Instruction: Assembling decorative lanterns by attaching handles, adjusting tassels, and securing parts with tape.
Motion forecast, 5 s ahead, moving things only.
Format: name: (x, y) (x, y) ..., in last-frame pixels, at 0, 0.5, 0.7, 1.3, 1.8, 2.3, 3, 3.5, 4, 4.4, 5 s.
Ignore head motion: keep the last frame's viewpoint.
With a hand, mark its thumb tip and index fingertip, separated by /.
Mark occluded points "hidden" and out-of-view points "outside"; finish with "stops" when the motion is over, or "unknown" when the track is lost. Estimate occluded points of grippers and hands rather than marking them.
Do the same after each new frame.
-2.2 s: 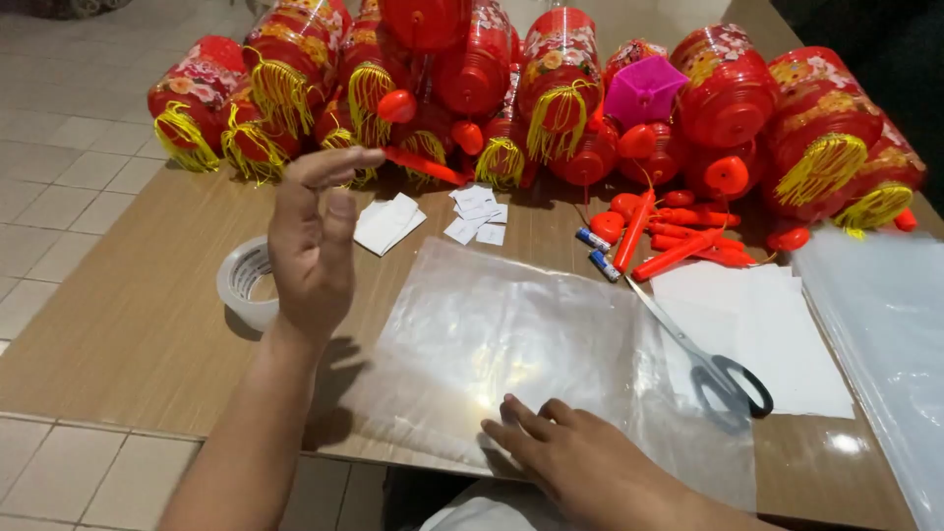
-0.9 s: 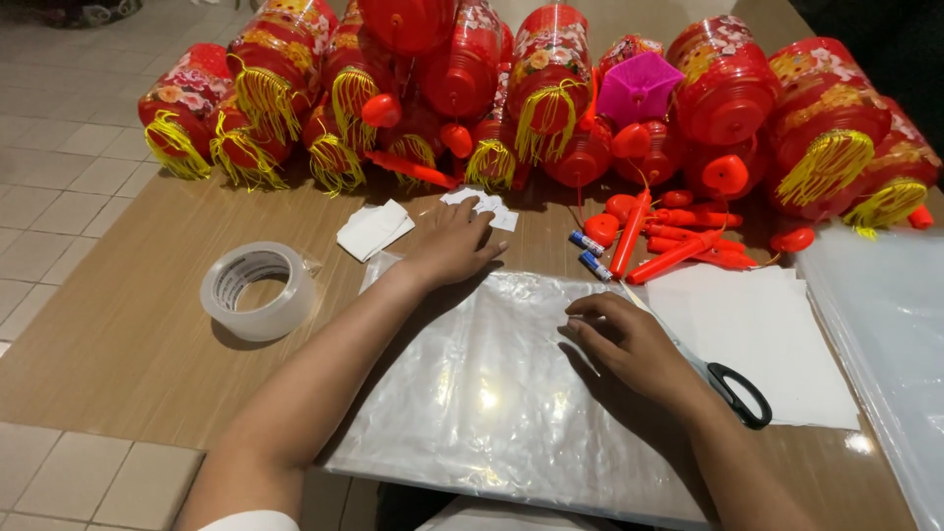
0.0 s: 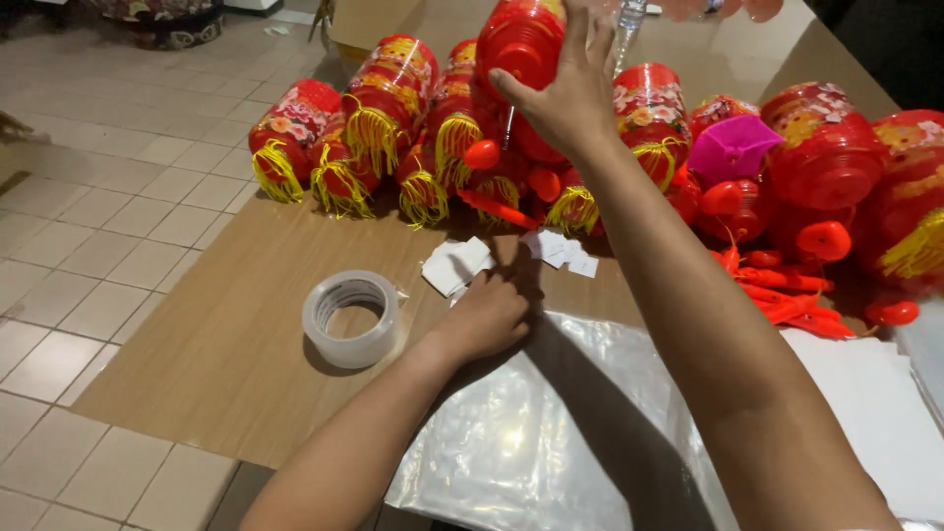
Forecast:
red lantern with yellow tassel: (522, 41) (513, 37) (529, 31) (746, 60) (878, 256) (555, 324) (517, 313) (534, 281) (522, 299) stops
red tube lantern handle: (499, 209) (496, 201) (501, 200) (629, 365) (804, 476) (658, 442) (680, 442) (704, 410) (671, 406) (662, 388) (663, 382)
small red handle cap: hidden hidden hidden hidden (885, 493) hidden hidden (653, 396) hidden hidden hidden
left hand: (523, 320)/(515, 326) (525, 322)/(522, 309) (531, 320)/(527, 308) (504, 260)/(509, 259) (489, 256)/(504, 241) (441, 247)/(462, 218) (547, 317)/(538, 283) (599, 333)/(607, 315) (629, 406)/(623, 383) (627, 391)/(624, 363) (620, 374)/(610, 355)
right hand: (495, 73)/outside (492, 61)/outside (506, 47)/outside (709, 78)/outside (841, 384)/(913, 171) (584, 404)/(564, 290) (639, 423)/(621, 355) (684, 422)/(672, 402) (658, 413)/(641, 393) (667, 396)/(653, 411) (658, 400)/(659, 372)

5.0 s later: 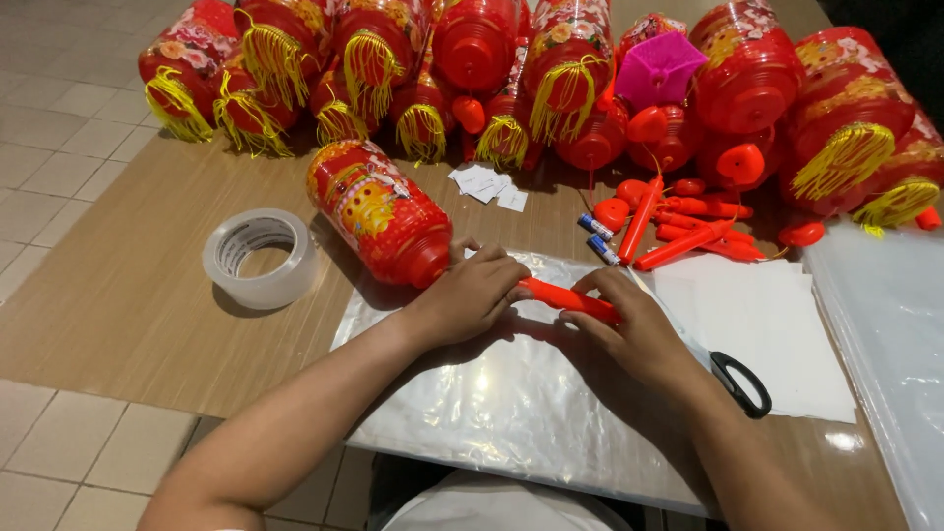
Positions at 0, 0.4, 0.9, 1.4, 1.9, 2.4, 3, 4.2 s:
red tube lantern handle: (571, 301) (568, 303) (565, 304) (567, 301) (592, 284) (557, 289) (517, 252) (525, 265)
small red handle cap: hidden hidden hidden hidden (519, 282) (522, 293) (527, 307) (527, 307)
left hand: (532, 297)/(527, 282) (534, 302)/(521, 293) (534, 298)/(514, 296) (534, 293)/(511, 299) (521, 278)/(498, 291) (550, 319)/(553, 261) (515, 276)/(521, 240) (525, 286)/(530, 259)
right hand: (569, 320)/(572, 293) (578, 324)/(572, 298) (577, 323)/(573, 295) (576, 322)/(573, 290) (597, 305)/(594, 273) (565, 311)/(552, 273) (598, 258)/(607, 242) (599, 241)/(609, 196)

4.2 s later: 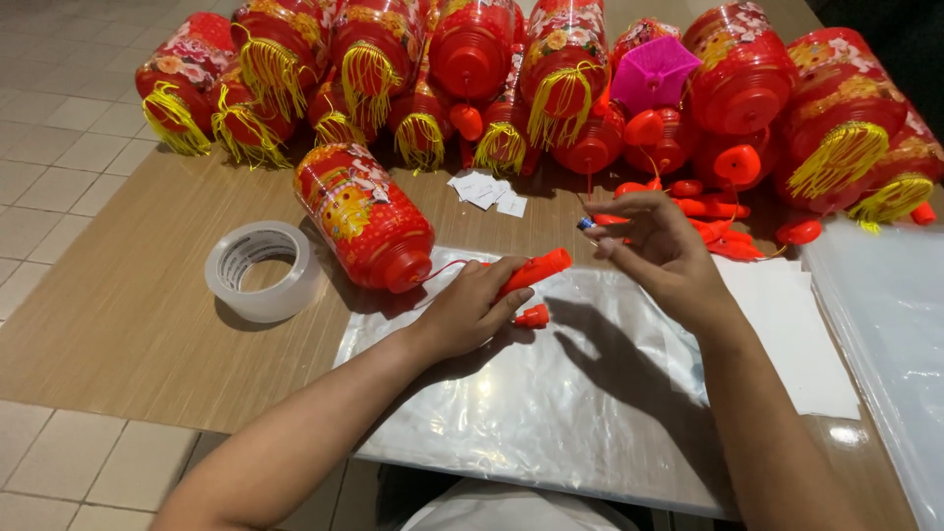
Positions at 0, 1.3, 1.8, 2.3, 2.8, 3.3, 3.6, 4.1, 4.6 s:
red tube lantern handle: (528, 273) (527, 273) (531, 277) (564, 268) (618, 297) (598, 314) (591, 316) (581, 322) (579, 328)
small red handle cap: (533, 316) (533, 316) (533, 316) (533, 316) (547, 305) (548, 304) (548, 307) stops
blue and white battery: (590, 226) (615, 234) (570, 259) hidden hidden hidden hidden hidden hidden
left hand: (528, 293)/(532, 266) (529, 298)/(528, 269) (532, 302)/(532, 274) (545, 323)/(541, 270) (541, 319)/(548, 296) (541, 320)/(552, 291) (544, 324)/(552, 299) (544, 332)/(546, 311) (546, 332)/(551, 305)
right hand: (600, 248)/(609, 203) (626, 238)/(648, 210) (574, 278)/(585, 217) (570, 273)/(563, 238) (604, 314)/(597, 283) (582, 329)/(579, 297) (577, 334)/(574, 303) (565, 337)/(564, 313) (574, 353)/(581, 316)

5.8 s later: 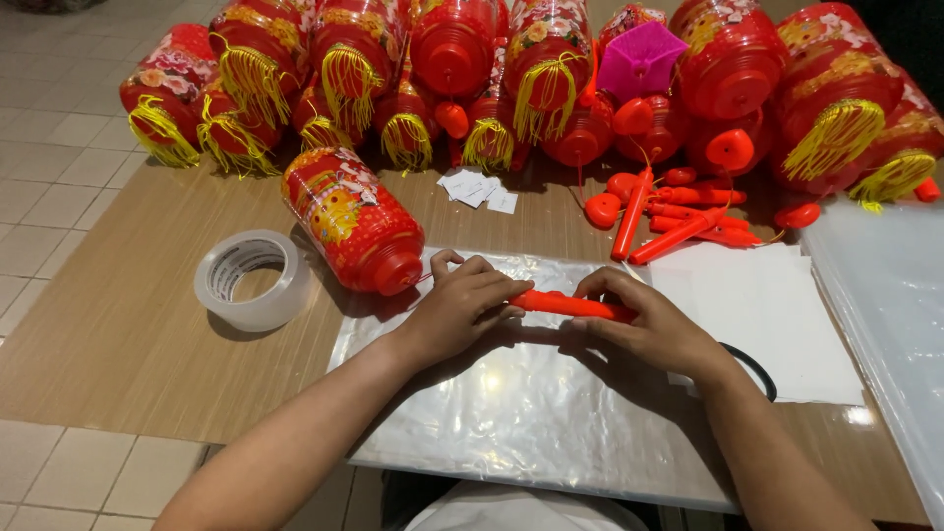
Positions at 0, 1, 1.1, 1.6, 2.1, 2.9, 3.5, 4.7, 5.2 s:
red lantern with yellow tassel: (352, 220) (352, 220) (352, 220) (352, 220) (352, 220) (352, 220) (352, 220) (467, 224) (489, 210)
red tube lantern handle: (578, 307) (573, 307) (579, 304) (561, 303) (574, 318) (573, 327) (567, 324) (693, 259) (670, 264)
small red handle cap: (521, 298) (521, 296) (520, 295) (515, 296) hidden hidden hidden (690, 206) (666, 212)
left hand: (521, 316)/(528, 288) (528, 312)/(532, 289) (527, 309)/(530, 286) (524, 305)/(527, 293) (540, 330)/(543, 302) (539, 328)/(531, 309) (539, 327)/(528, 308) (433, 263)/(446, 185) (434, 235)/(489, 222)
right hand: (577, 331)/(573, 306) (581, 314)/(569, 295) (583, 328)/(582, 304) (586, 295)/(575, 297) (582, 286)/(604, 329) (572, 289)/(590, 349) (565, 294)/(572, 337) (725, 232)/(675, 275) (703, 230)/(647, 276)

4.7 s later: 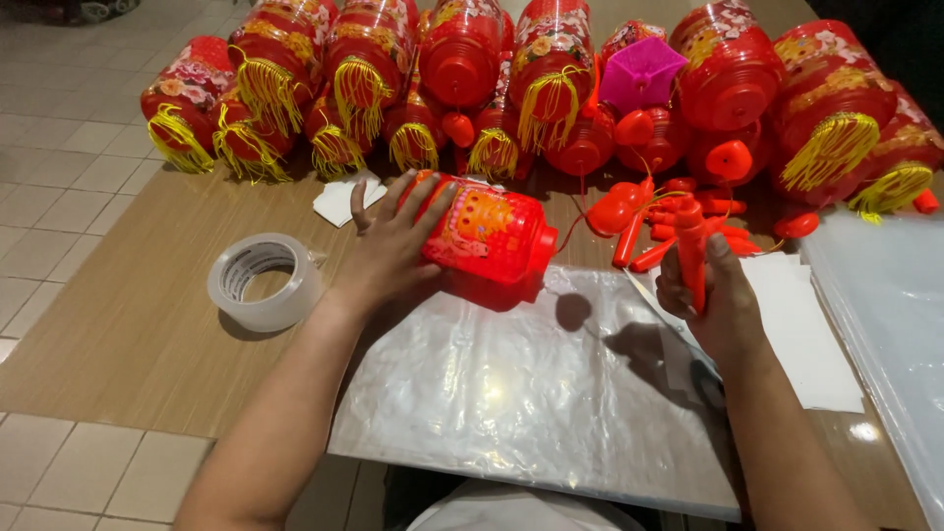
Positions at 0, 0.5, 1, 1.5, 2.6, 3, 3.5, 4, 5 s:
red lantern with yellow tassel: (472, 229) (493, 213) (505, 217) (488, 208) (437, 216) (436, 217) (448, 202) (461, 189) (427, 211)
red tube lantern handle: (690, 263) (668, 267) (652, 274) (645, 277) (612, 274) (610, 273) (634, 264) (639, 264) (578, 320)
small red handle cap: (687, 211) (663, 216) (647, 225) (637, 226) (576, 247) (575, 247) (606, 228) (627, 230) (533, 305)
left hand: (438, 266)/(452, 190) (440, 234)/(493, 225) (488, 267)/(489, 214) (436, 215)/(484, 207) (420, 270)/(412, 180) (424, 270)/(413, 180) (434, 250)/(420, 168) (429, 241)/(404, 159) (501, 313)/(513, 260)
right hand: (721, 236)/(673, 278) (700, 235)/(646, 279) (670, 241)/(635, 282) (656, 241)/(625, 279) (613, 299)/(607, 279) (608, 282)/(597, 283) (630, 260)/(626, 285) (640, 249)/(626, 279) (565, 339)/(556, 317)

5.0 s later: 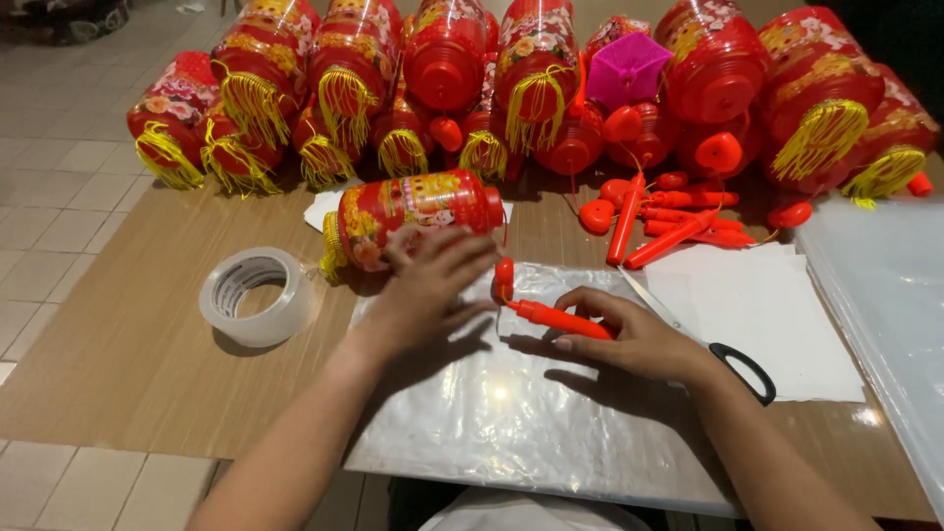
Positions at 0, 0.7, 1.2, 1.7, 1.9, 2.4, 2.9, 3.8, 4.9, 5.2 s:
red tube lantern handle: (569, 322) (559, 314) (557, 305) (556, 306) (550, 301) (554, 307) (542, 301) (568, 286) (574, 280) (576, 277)
small red handle cap: (524, 308) (513, 300) (511, 296) (507, 300) (498, 292) (501, 296) (495, 292) (508, 346) stops
left hand: (493, 317)/(502, 264) (522, 316)/(521, 295) (516, 308)/(514, 290) (518, 313)/(512, 291) (512, 296)/(506, 286) (518, 306)/(510, 292) (511, 303)/(501, 285) (526, 324)/(527, 282) (498, 275)/(519, 300) (514, 298)/(525, 305)
right hand: (557, 342)/(548, 319) (547, 336)/(554, 304) (554, 323)/(563, 303) (559, 326)/(556, 304) (554, 320)/(556, 293) (558, 323)/(564, 305) (555, 319)/(546, 297) (582, 295)/(576, 276) (580, 285)/(573, 269) (583, 285)/(573, 267)

